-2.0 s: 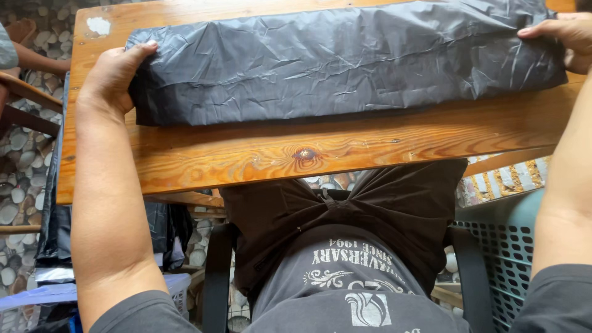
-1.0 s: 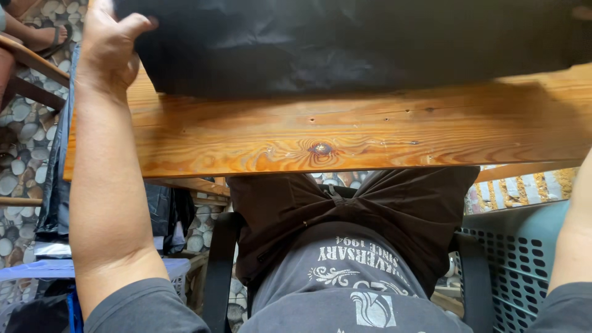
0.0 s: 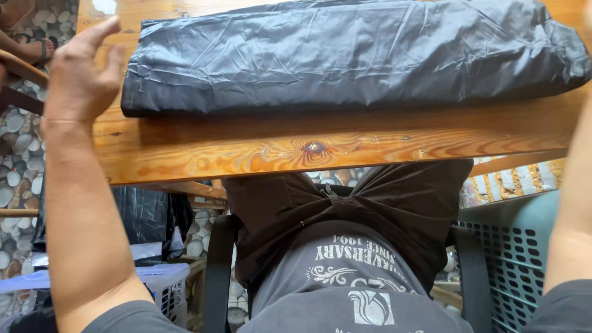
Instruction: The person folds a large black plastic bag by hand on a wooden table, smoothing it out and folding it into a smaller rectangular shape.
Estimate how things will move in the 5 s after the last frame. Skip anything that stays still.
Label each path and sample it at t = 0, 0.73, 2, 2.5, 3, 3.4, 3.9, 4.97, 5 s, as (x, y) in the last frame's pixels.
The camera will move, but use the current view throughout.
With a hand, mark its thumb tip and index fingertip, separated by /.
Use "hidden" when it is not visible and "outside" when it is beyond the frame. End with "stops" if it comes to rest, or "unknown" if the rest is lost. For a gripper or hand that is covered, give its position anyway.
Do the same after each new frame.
feather duster with green handle: hidden outside hidden hidden (550, 32) (227, 105) (266, 97) (409, 41) (441, 38)
left hand: (124, 50)/(126, 24) (247, 57)/(233, 30) (157, 45)/(154, 44) (157, 45)/(147, 50) (159, 41)/(156, 44) (139, 26)/(140, 42) (181, 40)/(168, 50) (194, 50)/(174, 40) (195, 50)/(174, 40)
right hand: (435, 23)/outside (420, 35)/(432, 9) (568, 18)/(568, 27) unknown

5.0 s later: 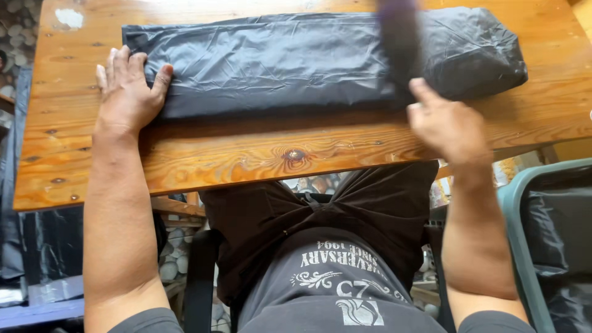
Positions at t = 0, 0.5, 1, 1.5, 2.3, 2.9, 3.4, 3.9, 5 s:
large black plastic bag: (324, 65) (324, 65) (324, 65) (337, 63) (322, 67) (312, 64) (322, 61) stops
feather duster with green handle: (403, 57) (533, 42) (530, 47) (526, 53) hidden hidden hidden hidden hidden
left hand: (168, 67)/(146, 57) (167, 67)/(145, 56) (153, 48)/(132, 35) (196, 70)/(165, 45) (172, 65)/(162, 46) (129, 84)/(97, 92) (108, 86)/(109, 90) (148, 77)/(124, 73) (192, 93)/(169, 74)
right hand: (416, 107)/(415, 83) (525, 85)/(535, 61) unknown

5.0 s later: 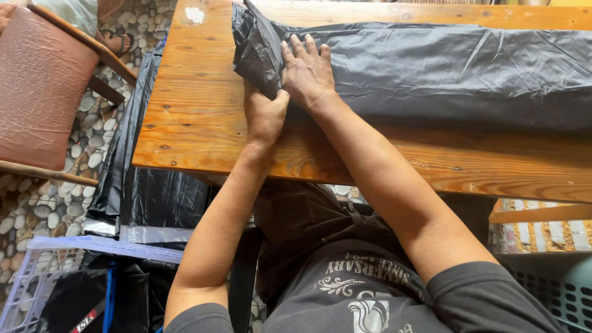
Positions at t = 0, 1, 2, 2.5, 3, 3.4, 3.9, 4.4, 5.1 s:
large black plastic bag: (421, 76) (436, 77) (437, 76) (447, 73) (444, 74) (452, 74) (458, 76) (470, 77) (477, 76)
left hand: (281, 88)/(266, 69) (292, 96)/(303, 61) (317, 114)/(329, 90) (303, 99)/(307, 71) (318, 57)/(308, 40) (320, 57)/(309, 42) (311, 52)/(303, 36) (304, 65)/(286, 81) (329, 81)/(306, 64)
right hand: (285, 68)/(282, 43) (321, 32)/(323, 14) (297, 44)/(308, 31) (303, 52)/(309, 34) (303, 62)/(309, 35) (316, 45)/(322, 17) (322, 78)/(322, 52) (323, 79)/(322, 53) (330, 65)/(332, 40)

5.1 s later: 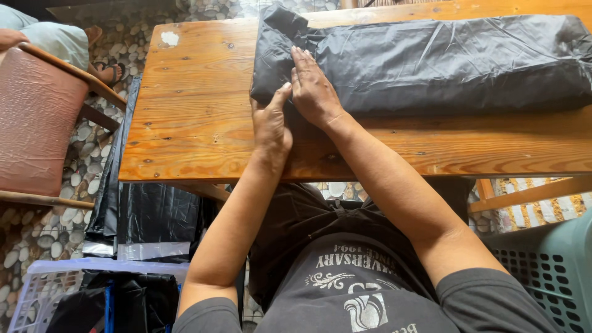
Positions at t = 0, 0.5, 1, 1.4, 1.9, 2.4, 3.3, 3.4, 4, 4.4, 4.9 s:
large black plastic bag: (424, 67) (421, 65) (414, 66) (399, 68) (374, 68) (378, 89) (360, 98) (358, 99) (355, 100) (348, 103) (331, 122)
left hand: (289, 85)/(268, 72) (279, 85)/(266, 77) (266, 80)/(229, 75) (238, 86)/(223, 78) (190, 89)/(164, 70) (221, 98)/(205, 91) (282, 74)/(270, 61) (283, 74)/(269, 64) (274, 67)/(265, 58) (253, 88)/(231, 82) (234, 185)/(231, 184)
right hand: (293, 71)/(292, 49) (297, 73)/(294, 48) (292, 72)/(294, 52) (320, 54)/(327, 36) (488, 31)/(517, 15) (507, 57)/(542, 53) (422, 74)/(433, 49) (423, 74)/(439, 51) (440, 66)/(456, 39) (506, 86)/(504, 67) (501, 204)/(486, 176)

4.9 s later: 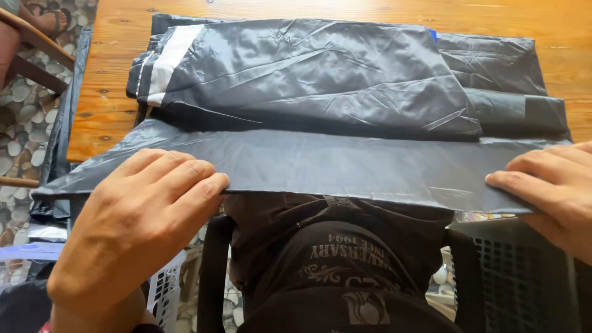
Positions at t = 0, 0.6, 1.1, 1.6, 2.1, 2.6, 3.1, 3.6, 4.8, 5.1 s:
large black plastic bag: (338, 111) (348, 94) (343, 126) (342, 123) (343, 122) (348, 99) (351, 79) (363, 61) (367, 71) (366, 72)
left hand: (222, 186)/(218, 185) (223, 147)/(209, 141) (219, 212)/(255, 171) (245, 189)/(254, 173) (229, 203)/(237, 183) (247, 150)/(249, 129) (202, 109)/(194, 101) unknown
right hand: (504, 209)/(490, 178) (532, 188)/(490, 144) (484, 222)/(430, 182) (455, 230)/(428, 156) (472, 209)/(430, 139) (467, 163)/(444, 125) (551, 111)/(553, 103) (485, 27)/(507, 3) (412, 34)/(418, 17) (413, 30)/(423, 24)

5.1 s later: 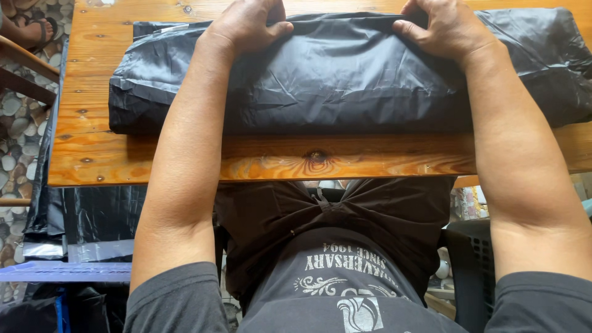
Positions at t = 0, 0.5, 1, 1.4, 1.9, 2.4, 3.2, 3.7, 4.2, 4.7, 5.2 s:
large black plastic bag: (352, 74) (348, 77) (348, 80) (347, 83) (352, 84) (352, 84) (345, 85) (336, 82) stops
left hand: (290, 29)/(276, 24) (292, 25)/(281, 17) (291, 25)/(283, 27) (303, 22)/(286, 28) (327, 29)/(308, 31) (325, 30)/(304, 21) (354, 44)/(341, 34) (347, 49)/(340, 25) stops
right hand: (397, 28)/(407, 21) (396, 16)/(406, 31) (392, 18)/(399, 26) (387, 23)/(397, 37) (387, 25)/(401, 43) (382, 31)/(395, 30) (381, 29)/(394, 28) (400, 19)/(405, 19) (424, 33)/(427, 16) (477, 27)/(480, 15) (419, 32)/(425, 9)

